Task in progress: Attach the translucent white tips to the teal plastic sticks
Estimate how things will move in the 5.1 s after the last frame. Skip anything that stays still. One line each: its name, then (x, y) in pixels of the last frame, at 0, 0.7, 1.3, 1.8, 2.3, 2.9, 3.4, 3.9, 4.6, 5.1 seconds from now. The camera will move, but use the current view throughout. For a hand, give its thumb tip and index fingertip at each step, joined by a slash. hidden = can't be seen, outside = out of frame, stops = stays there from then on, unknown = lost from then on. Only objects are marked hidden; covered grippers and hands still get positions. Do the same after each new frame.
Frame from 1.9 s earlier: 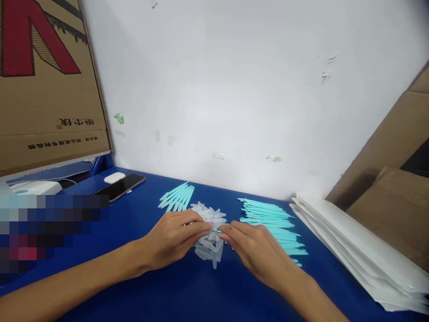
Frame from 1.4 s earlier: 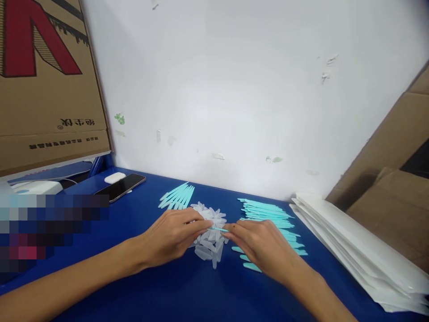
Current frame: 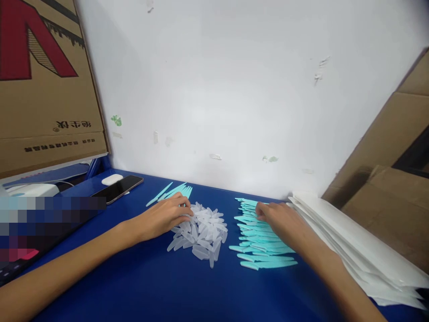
teal plastic stick: hidden (225, 214) (214, 221) (208, 231) (211, 228) (175, 179) (163, 188) (160, 194) stops
translucent white tip: hidden (196, 211) (206, 218) (205, 229) (205, 226) hidden hidden hidden hidden hidden
translucent white tip: hidden hidden hidden hidden hidden hidden hidden hidden (187, 225) (194, 217)
left hand: (189, 218)/(193, 219) (191, 213)/(198, 210) (196, 224)/(208, 219) (200, 233)/(209, 229) (196, 229)/(210, 222) (162, 184)/(163, 185) (156, 192)/(152, 197) (187, 219)/(188, 219) (190, 227)/(187, 228) (193, 219)/(195, 220)
right hand: (263, 214)/(261, 217) (247, 223)/(227, 212) (243, 231)/(214, 219) (220, 238)/(203, 221) (223, 234)/(221, 231) (261, 206)/(257, 200) (260, 214)/(258, 213) (261, 210)/(261, 214) (252, 211)/(248, 210) (251, 215)/(247, 213)

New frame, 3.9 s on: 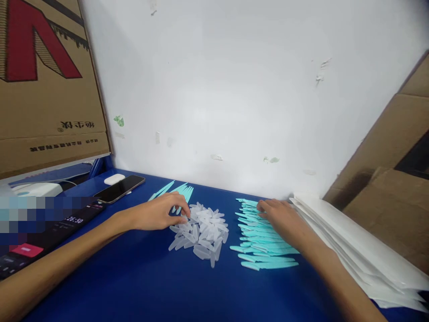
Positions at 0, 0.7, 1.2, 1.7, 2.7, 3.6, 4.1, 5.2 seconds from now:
teal plastic stick: hidden hidden (246, 212) (240, 211) (213, 227) (219, 216) (162, 189) hidden
translucent white tip: hidden (189, 225) (196, 216) (200, 214) (205, 222) (203, 213) hidden hidden
left hand: (189, 218)/(189, 218) (191, 227)/(189, 227) (195, 218)/(197, 220) (198, 216)/(200, 216) (207, 220)/(203, 220) (195, 216)/(202, 213) (150, 195)/(149, 193) (187, 219)/(190, 219)
right hand: (262, 211)/(262, 214) (253, 211)/(250, 211) (252, 215)/(248, 214) (246, 216)/(238, 211) (221, 236)/(210, 221) (232, 221)/(228, 206) (255, 207)/(251, 203) (254, 218)/(248, 218)

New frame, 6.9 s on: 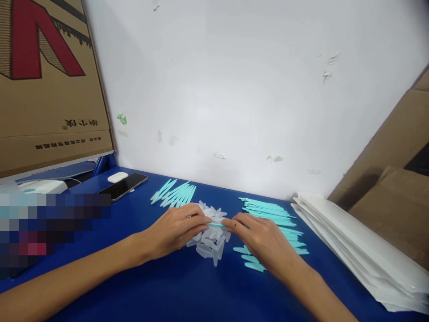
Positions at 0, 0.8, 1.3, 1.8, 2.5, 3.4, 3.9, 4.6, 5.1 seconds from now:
teal plastic stick: (217, 224) (194, 180) (172, 184) hidden hidden hidden hidden hidden hidden
teal plastic stick: hidden hidden hidden hidden hidden (257, 202) (223, 220) (215, 230) (216, 226)
translucent white tip: hidden hidden hidden (191, 222) (198, 211) (201, 211) (199, 212) (207, 227) (210, 226)
left hand: (203, 228)/(214, 223) (181, 191)/(182, 190) (172, 192)/(168, 197) (193, 227)/(191, 226) (197, 214)/(197, 214) (201, 214)/(205, 211) (202, 207)/(195, 208) (209, 218)/(201, 218) (212, 225)/(217, 228)
right hand: (239, 227)/(224, 226) (252, 209)/(242, 201) (262, 212)/(252, 208) (262, 219)/(258, 218) (261, 217)/(257, 215) (269, 208)/(258, 204) (239, 226)/(223, 217) (232, 227)/(223, 230) (236, 226)/(221, 224)

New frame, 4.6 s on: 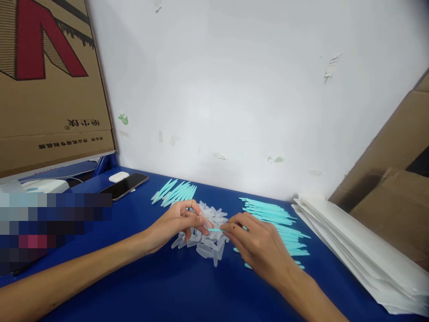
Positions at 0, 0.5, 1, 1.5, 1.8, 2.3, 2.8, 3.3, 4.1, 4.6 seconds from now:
teal plastic stick: (216, 230) (217, 226) (219, 225) (218, 199) (175, 179) hidden hidden hidden hidden hidden
teal plastic stick: hidden hidden hidden hidden hidden hidden hidden (259, 226) (224, 224) (222, 231)
translucent white tip: (207, 227) (210, 226) (209, 223) (198, 201) hidden hidden hidden hidden hidden hidden
translucent white tip: hidden hidden hidden hidden hidden hidden (199, 219) (201, 209) (210, 220) (213, 230)
left hand: (209, 218)/(201, 218) (213, 225)/(217, 228) (211, 223)/(210, 236) (194, 203)/(197, 202) (165, 181)/(163, 188) (176, 190)/(174, 194) (197, 221)/(200, 220) (198, 214)/(201, 212) (205, 222)/(212, 219) (208, 230)/(219, 227)
right hand: (233, 227)/(224, 230) (236, 226)/(222, 224) (225, 232)/(223, 224) (249, 211)/(242, 205) (255, 209)/(251, 208) (259, 205)/(252, 204) (263, 238)/(260, 228) (258, 229)/(262, 233) (236, 228)/(225, 220) (227, 235)/(214, 211)

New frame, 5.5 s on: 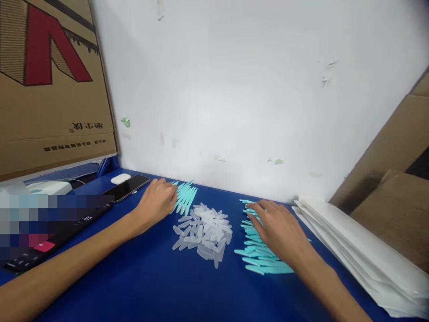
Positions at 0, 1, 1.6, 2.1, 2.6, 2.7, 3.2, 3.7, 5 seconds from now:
teal plastic stick: hidden (260, 232) (234, 218) (222, 223) (223, 219) (223, 221) (218, 230) (218, 207) hidden
teal plastic stick: hidden hidden hidden (223, 228) (224, 224) (223, 225) (218, 236) (233, 218) (233, 216)
translucent white tip: hidden (191, 215) (204, 210) (208, 217) (209, 217) (211, 219) (211, 230) (200, 200) hidden
left hand: (176, 192)/(174, 197) (188, 217)/(187, 221) (205, 210)/(204, 212) (209, 213)/(203, 218) (209, 214)/(205, 218) (210, 217)/(206, 220) (214, 230)/(209, 234) (199, 198)/(198, 201) (194, 214)/(196, 216)
right hand: (253, 213)/(249, 207) (266, 235)/(266, 235) (247, 221)/(245, 220) (233, 227)/(230, 225) (236, 224)/(231, 224) (234, 224)/(229, 225) (227, 233)/(222, 234) (241, 221)/(236, 214) (244, 218)/(240, 217)

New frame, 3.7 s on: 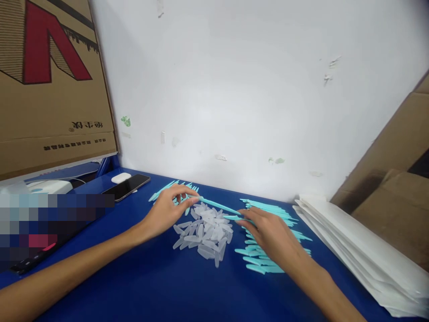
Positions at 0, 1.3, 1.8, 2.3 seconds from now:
teal plastic stick: (233, 217) (233, 215) (227, 220) (222, 222)
translucent white tip: hidden (197, 208) (204, 202) (211, 219)
left hand: (199, 197)/(199, 200) (194, 213)/(196, 215) (203, 202)/(206, 199) (213, 218)/(207, 218)
right hand: (241, 220)/(236, 213) (244, 218)/(240, 216) (234, 225)/(226, 218) (230, 228)/(222, 217)

